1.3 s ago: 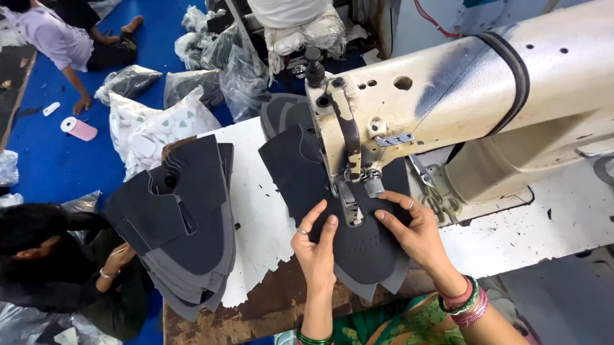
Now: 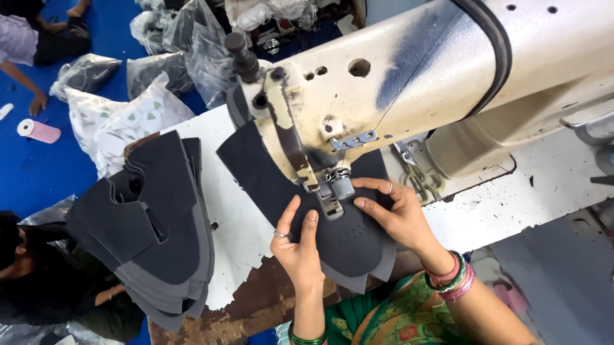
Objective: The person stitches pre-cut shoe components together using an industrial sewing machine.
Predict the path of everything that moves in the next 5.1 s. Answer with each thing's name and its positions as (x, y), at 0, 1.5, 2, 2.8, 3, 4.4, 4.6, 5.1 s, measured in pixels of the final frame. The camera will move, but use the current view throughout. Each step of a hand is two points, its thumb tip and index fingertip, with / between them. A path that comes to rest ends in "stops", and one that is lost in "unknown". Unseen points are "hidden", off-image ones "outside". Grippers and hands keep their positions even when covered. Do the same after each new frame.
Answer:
black shoe upper with grey edge: (326, 216) (320, 206) (323, 216) (330, 211) (319, 210) (341, 224) (334, 234) (322, 228)
left hand: (314, 213)/(298, 199) (296, 190)/(297, 187) (296, 180)/(297, 187) (217, 152)/(199, 139) (302, 253)/(257, 238) (315, 210)/(307, 196) (299, 212)/(300, 195) (303, 218)/(280, 200)
right hand: (357, 203)/(354, 184) (351, 179)/(348, 174) (359, 204)/(353, 189) (366, 241)/(354, 229) (351, 200)/(353, 185) (353, 212)/(339, 198) (347, 217)/(326, 197) (334, 223)/(329, 202)

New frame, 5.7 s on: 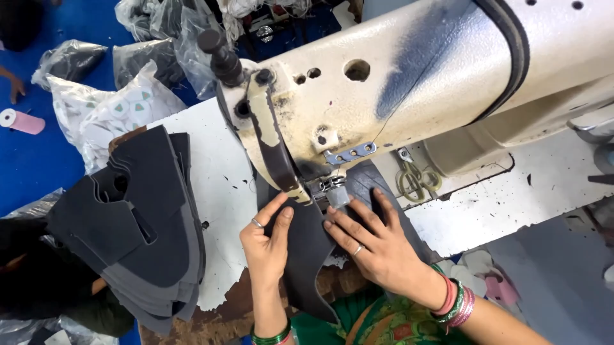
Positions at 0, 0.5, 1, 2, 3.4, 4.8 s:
black shoe upper with grey edge: (312, 225) (302, 223) (285, 226) (283, 174) stops
black shoe upper with grey edge: (134, 218) (134, 218) (134, 218) (137, 210) (134, 219) (405, 249)
left hand: (288, 209)/(283, 195) (279, 194)/(280, 187) (270, 176)/(272, 178) (124, 222)/(88, 242) (125, 220)/(55, 246) (353, 275)/(353, 247)
right hand: (351, 246)/(327, 223) (353, 237)/(323, 209) (346, 221)/(321, 201) (392, 251)/(395, 237) (382, 247)/(380, 234) (455, 263)/(449, 236)

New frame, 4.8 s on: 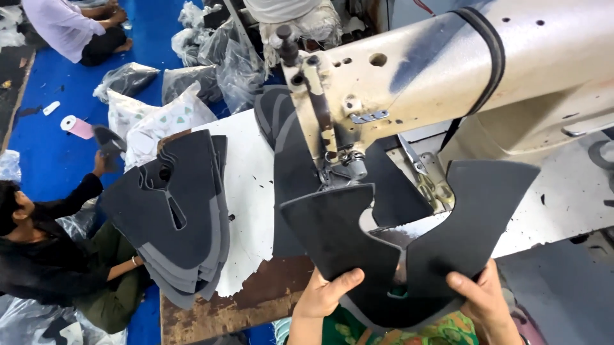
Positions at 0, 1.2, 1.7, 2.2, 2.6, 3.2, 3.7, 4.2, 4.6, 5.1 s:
black shoe upper with grey edge: (302, 172) (302, 172) (302, 172) hidden hidden hidden hidden (291, 162) (295, 139) (331, 74)
black shoe upper with grey edge: (408, 254) (483, 266) (392, 244) (335, 233) (330, 232) (334, 231) (333, 230) (330, 216) stops
scissors with brass handles: (424, 177) (424, 177) (424, 177) (424, 177) (424, 177) (424, 177) (424, 177) (410, 195) (426, 198) (398, 193)
left hand: (359, 274)/(361, 250) (417, 271)/(419, 255) (353, 255)/(350, 246) (308, 225)/(300, 222) (302, 220)/(295, 218) (308, 218)/(301, 215) (299, 214)/(293, 213) (292, 188)/(293, 171) (296, 134)/(294, 117) (321, 127)/(322, 113)
right hand: (455, 273)/(451, 249) (499, 283)/(505, 262) (433, 274)/(446, 241) (371, 220)/(371, 192) (364, 219)/(366, 192) (372, 237)/(373, 209) (372, 232)/(371, 203) (414, 210)/(419, 194) (428, 203)/(428, 198) (385, 192)/(395, 211)

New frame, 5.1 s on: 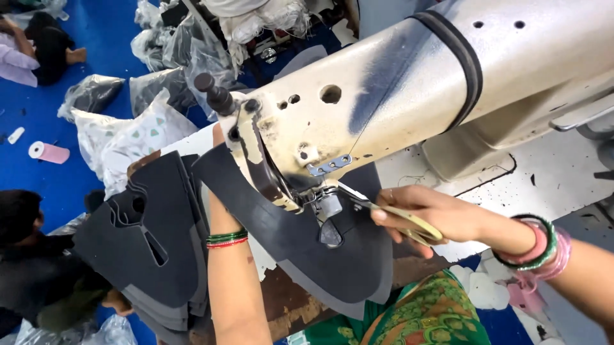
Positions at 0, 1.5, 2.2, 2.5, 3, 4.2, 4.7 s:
black shoe upper with grey edge: (312, 230) (318, 238) (318, 245) (320, 240) (322, 239) (338, 243) (311, 231)
left hand: (291, 130)/(290, 113) (304, 251)/(284, 231) (304, 246)/(284, 228) (301, 240)/(285, 225) (292, 228)/(284, 224) (270, 196)/(268, 180) (327, 259)/(279, 246)
right hand: (373, 213)/(388, 229) (354, 244)/(346, 220) (349, 247)/(346, 214) (347, 237)/(345, 204) (339, 222)/(339, 195) (348, 285)/(334, 259) (343, 215)/(323, 182)

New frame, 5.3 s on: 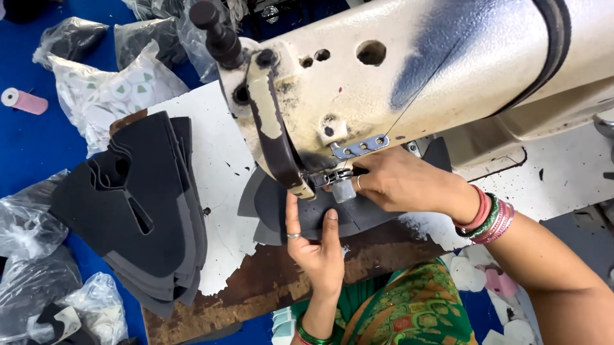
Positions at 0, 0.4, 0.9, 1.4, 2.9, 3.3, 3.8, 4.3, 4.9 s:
black shoe upper with grey edge: (331, 201) (330, 200) (336, 218) (316, 232) (296, 219) (286, 215) (293, 217) (281, 179) (281, 179)
black shoe upper with grey edge: (130, 206) (130, 206) (130, 206) (130, 206) (130, 206) (130, 206) (130, 206) (130, 206) (97, 241)
left hand: (331, 213)/(295, 190) (332, 208)/(293, 185) (315, 211)/(294, 180) (291, 202)/(299, 168) (273, 173)/(271, 159) (263, 165)/(261, 151) (255, 162)/(256, 155) (121, 239)/(96, 269) (117, 243)/(72, 266)
right hand: (363, 195)/(357, 188) (367, 187)/(367, 187) (366, 206)/(374, 203) (332, 227)/(322, 210) (345, 226)/(316, 205) (342, 210)/(320, 197) (343, 212)/(331, 195) (409, 265)/(405, 254) (354, 292)/(342, 283)

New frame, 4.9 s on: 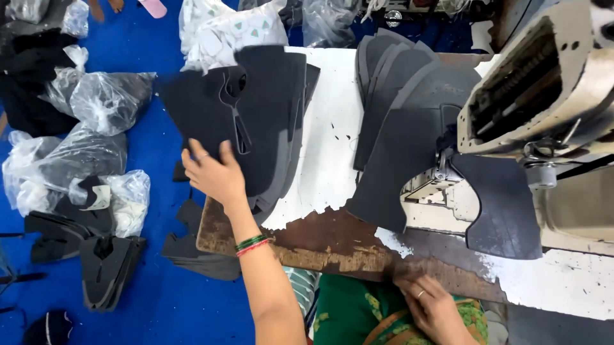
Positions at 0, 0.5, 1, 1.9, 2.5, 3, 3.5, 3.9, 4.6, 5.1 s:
black shoe upper with grey edge: (432, 153) (432, 153) (432, 153) (432, 153) hidden hidden hidden hidden hidden outside
black shoe upper with grey edge: (230, 129) (236, 127) (297, 157) (478, 245) (506, 212) (513, 202) (535, 200) stops
scissors with brass handles: (584, 215) (584, 215) (584, 215) (584, 215) (584, 215) (584, 215) (584, 215) (565, 198) outside outside
left hand: (225, 143)/(185, 142) (247, 141)/(200, 144) unknown
right hand: (409, 294)/(402, 280) (387, 336)/(388, 332) outside/(412, 282) (502, 270)/(536, 227) (502, 226)/(533, 189) (500, 217)/(526, 182) (544, 229)/(555, 207) (519, 215)/(544, 202) (607, 238)/(555, 235) (564, 239)/(555, 236)

